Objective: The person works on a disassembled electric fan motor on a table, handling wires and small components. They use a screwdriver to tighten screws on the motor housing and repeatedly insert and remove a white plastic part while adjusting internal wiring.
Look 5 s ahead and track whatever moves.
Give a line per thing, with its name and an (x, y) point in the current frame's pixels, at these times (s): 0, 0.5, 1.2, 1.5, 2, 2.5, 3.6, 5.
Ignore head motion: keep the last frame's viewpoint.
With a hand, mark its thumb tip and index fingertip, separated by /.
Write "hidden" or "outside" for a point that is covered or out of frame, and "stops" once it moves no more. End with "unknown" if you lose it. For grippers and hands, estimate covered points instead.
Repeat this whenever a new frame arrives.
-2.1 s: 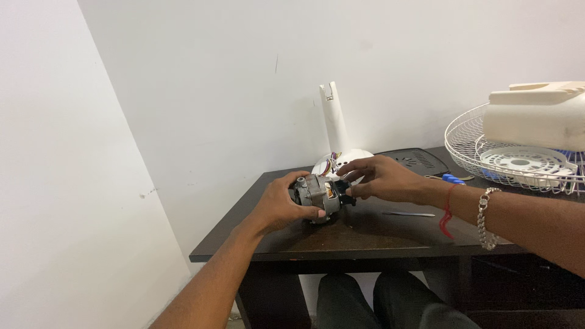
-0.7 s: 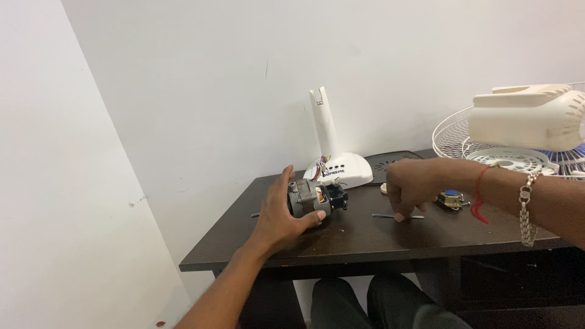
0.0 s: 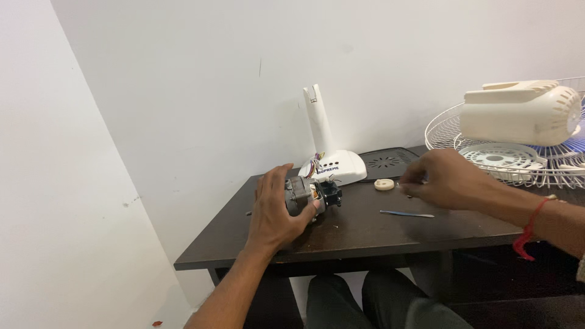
round white plastic gear: (384, 184) (384, 184) (384, 184) (384, 184) (384, 184) (384, 184) (377, 177) (339, 181)
left hand: (316, 206)/(289, 167) (293, 196)/(282, 166) (318, 204)/(291, 172) (323, 207)/(291, 173) (324, 209)/(296, 184) (313, 209)/(298, 175) (318, 204)/(297, 175) (305, 217)/(314, 183)
right hand: (397, 195)/(399, 191) (320, 230)/(307, 202) (409, 194)/(389, 179) (393, 195)/(379, 180) (372, 184)/(368, 181) (334, 180)/(334, 178) (379, 184)/(373, 168) (351, 191)/(323, 162)

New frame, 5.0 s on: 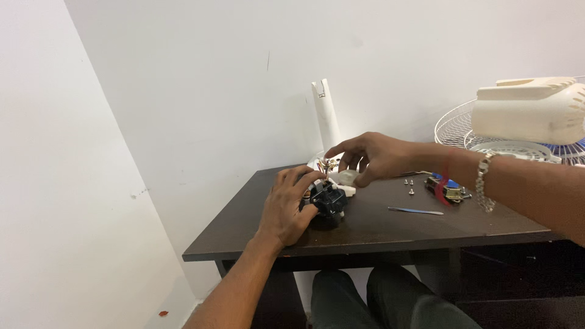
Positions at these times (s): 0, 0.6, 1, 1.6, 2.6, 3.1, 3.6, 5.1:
round white plastic gear: (347, 177) (338, 175) (327, 179) (320, 177) (316, 180) (322, 184) (322, 187) (355, 161)
left hand: (311, 213)/(321, 179) (324, 209)/(321, 179) (328, 199)/(312, 174) (316, 188)/(311, 180) (314, 188)/(309, 186) (328, 197)/(316, 180) (331, 201)/(317, 186) (332, 206)/(313, 179)
right hand: (359, 188)/(330, 158) (344, 185)/(336, 156) (333, 190)/(327, 153) (333, 183)/(331, 150) (337, 219)/(334, 183) (333, 218)/(331, 181) (341, 202)/(338, 168) (347, 166)/(356, 155)

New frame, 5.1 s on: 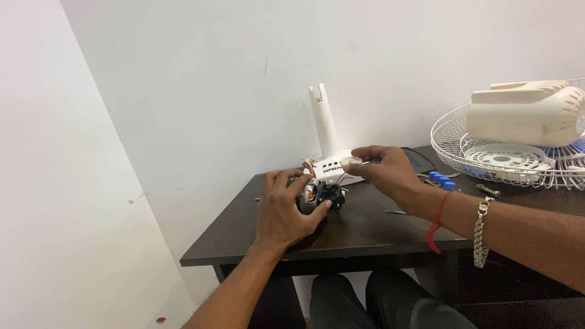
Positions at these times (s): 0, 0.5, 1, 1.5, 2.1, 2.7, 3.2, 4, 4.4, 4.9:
round white plastic gear: (352, 163) (333, 179) (329, 181) (327, 182) (329, 187) (325, 186) (323, 186) (317, 187) (318, 189) (323, 189)
left hand: (329, 208)/(310, 181) (329, 207)/(308, 182) (331, 209)/(306, 176) (331, 208)/(307, 178) (321, 207)/(306, 181) (321, 186)/(301, 182) (321, 193)/(304, 181) (320, 190)/(309, 184) (324, 192)/(318, 188) (329, 196)/(322, 189)
right hand: (344, 168)/(353, 157) (335, 186)/(339, 171) (329, 191)/(333, 177) (326, 192)/(337, 180) (326, 200)/(344, 191) (350, 195)/(338, 180) (341, 215)/(335, 192) (337, 204)/(337, 177) (338, 207)/(338, 172) (340, 206)/(327, 186)

